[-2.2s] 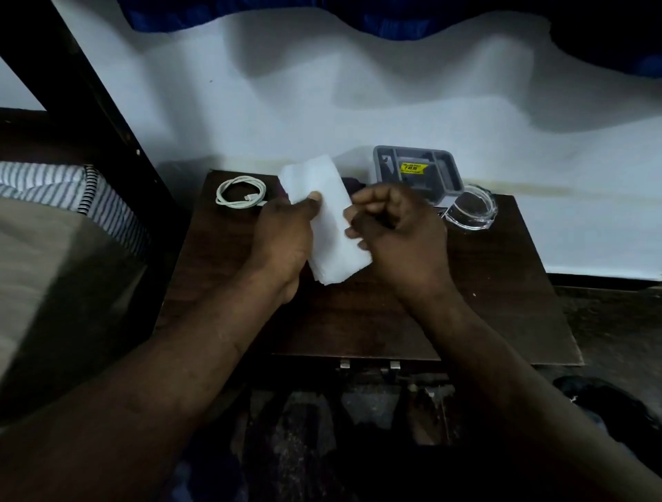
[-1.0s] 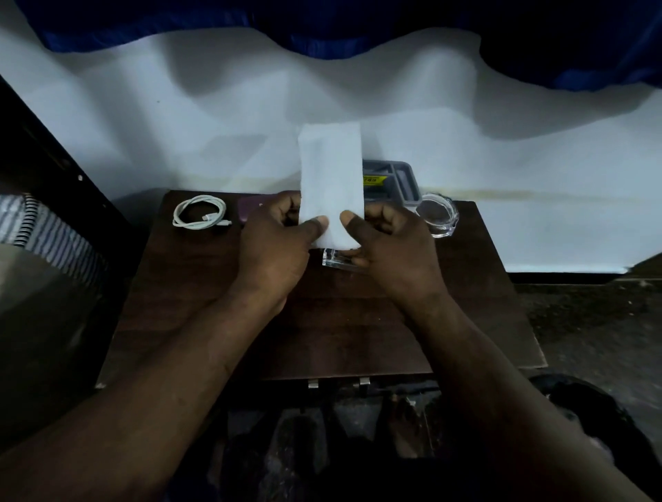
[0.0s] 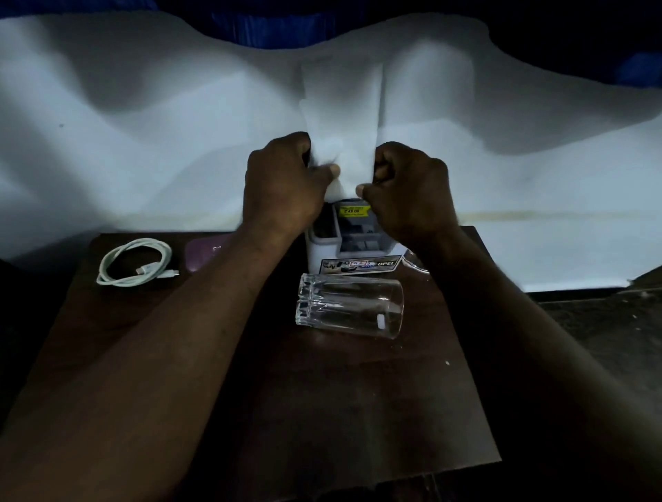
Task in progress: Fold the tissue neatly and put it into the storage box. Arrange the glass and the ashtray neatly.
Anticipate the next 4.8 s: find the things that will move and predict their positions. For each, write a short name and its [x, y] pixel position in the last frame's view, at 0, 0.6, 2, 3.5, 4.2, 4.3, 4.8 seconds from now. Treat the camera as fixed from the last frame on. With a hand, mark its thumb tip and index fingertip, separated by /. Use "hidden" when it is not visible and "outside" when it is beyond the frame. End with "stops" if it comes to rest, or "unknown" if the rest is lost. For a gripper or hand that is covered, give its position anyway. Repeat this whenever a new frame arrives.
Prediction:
white folded tissue: [342, 130] [374, 145] [369, 158] [365, 164] [361, 171] stops
left hand: [337, 164]/[307, 178] [342, 181]/[326, 177] [351, 167]/[335, 151] [341, 176]/[334, 142] [322, 369]/[315, 350] [327, 374]/[314, 341] [346, 327]/[320, 270]
right hand: [359, 190]/[371, 181] [369, 177]/[383, 170] [366, 180]/[389, 170] [385, 180]/[408, 152] [395, 354]/[416, 342] [390, 357]/[411, 339] [376, 321]/[393, 295]

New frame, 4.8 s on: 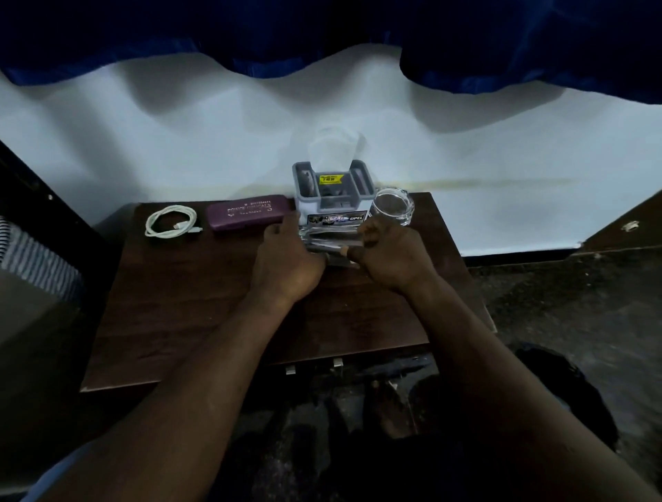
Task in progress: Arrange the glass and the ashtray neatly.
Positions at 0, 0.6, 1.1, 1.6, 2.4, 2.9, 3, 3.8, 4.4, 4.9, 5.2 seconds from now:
clear drinking glass: [331, 244] [339, 245] [334, 246] [331, 247] [340, 225] [350, 225] [353, 226] [366, 220] [417, 183] [427, 178] [414, 181]
round glass ashtray: [391, 207] [391, 207] [384, 224] [392, 236] [402, 210] [400, 210] [398, 207] stops
left hand: [323, 253]/[305, 218] [343, 267]/[344, 215] [324, 263]/[327, 213] [323, 272]/[315, 223] [348, 247]/[324, 206] [360, 242]/[331, 202] [364, 244]/[334, 204] [392, 235]/[349, 182] [393, 252]/[370, 194] [387, 263]/[377, 212] [382, 260]/[373, 212]
right hand: [343, 250]/[356, 234] [376, 247]/[396, 213] [374, 231]/[398, 210] [373, 224]/[394, 228] [409, 213]/[411, 211] [405, 209]/[404, 217] [407, 209]/[404, 211] [374, 252]/[378, 209] [400, 197]/[415, 194] [405, 183]/[425, 189] [398, 189]/[422, 183]

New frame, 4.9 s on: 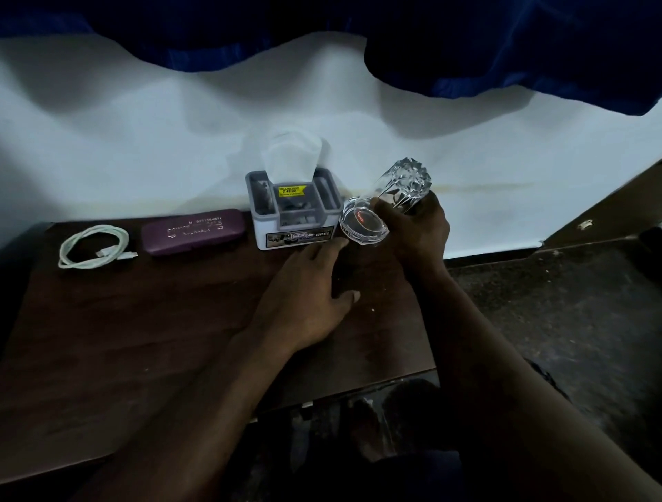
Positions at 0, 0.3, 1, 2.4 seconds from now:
clear drinking glass: [399, 189] [385, 192] [373, 197] [374, 198]
left hand: [359, 291]/[345, 232] [352, 287]/[341, 232] [347, 282]/[337, 226] [352, 301]/[346, 246]
right hand: [375, 197]/[397, 202] [368, 203]/[393, 195] [365, 211]/[387, 184] [360, 238]/[394, 214]

